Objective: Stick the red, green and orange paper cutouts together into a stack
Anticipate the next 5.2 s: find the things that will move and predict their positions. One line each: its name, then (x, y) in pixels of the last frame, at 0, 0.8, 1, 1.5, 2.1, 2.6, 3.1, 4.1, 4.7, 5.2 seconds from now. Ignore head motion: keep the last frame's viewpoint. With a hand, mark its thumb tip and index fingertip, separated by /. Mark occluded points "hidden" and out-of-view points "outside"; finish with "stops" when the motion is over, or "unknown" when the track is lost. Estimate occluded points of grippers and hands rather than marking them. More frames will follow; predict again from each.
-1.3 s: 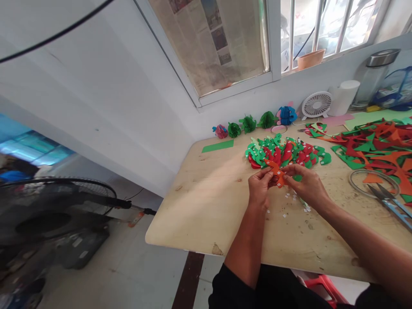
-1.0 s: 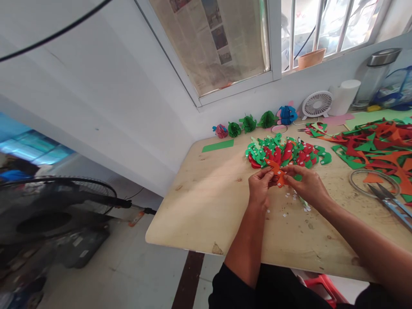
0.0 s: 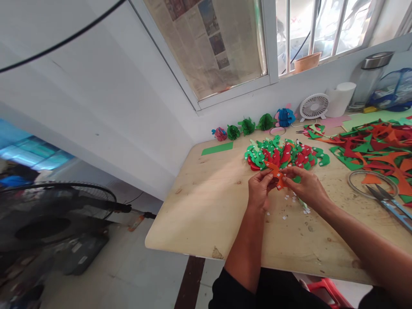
orange paper cutout: (277, 173) (277, 175) (278, 173) (285, 170) (286, 168) (279, 171) (274, 175) stops
left hand: (274, 173)/(273, 171) (274, 172)/(273, 172) (275, 172)/(274, 170) (290, 179)/(284, 173) (288, 178)/(284, 173) (275, 172)/(272, 168) (273, 172)/(269, 167) (264, 169)/(265, 169) (260, 168)/(264, 169) (263, 168)/(266, 172)
right hand: (284, 177)/(281, 174) (283, 179)/(280, 178) (283, 176)/(283, 176) (289, 170)/(290, 171) (288, 170)/(290, 170) (284, 174)/(285, 174) (280, 181)/(278, 181) stops

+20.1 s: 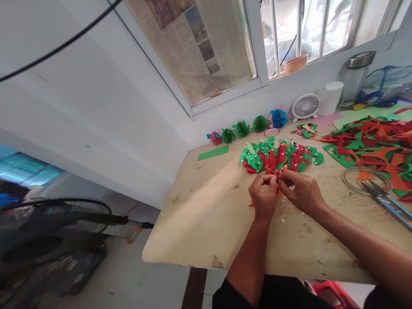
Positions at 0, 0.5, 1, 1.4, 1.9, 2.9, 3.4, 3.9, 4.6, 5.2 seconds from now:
left hand: (275, 178)/(277, 180) (276, 178)/(279, 181) (271, 175)/(273, 177) (268, 175)/(270, 177) (261, 173)/(262, 175) (272, 176)/(271, 175) (275, 177)/(274, 175) stops
right hand: (279, 181)/(279, 185) (279, 181)/(279, 185) (282, 178)/(283, 182) (289, 170)/(287, 175) (275, 179)/(273, 182) (279, 175)/(279, 175) (277, 180)/(278, 185) (278, 180)/(280, 186) (281, 181)/(280, 186) (282, 181)/(281, 185)

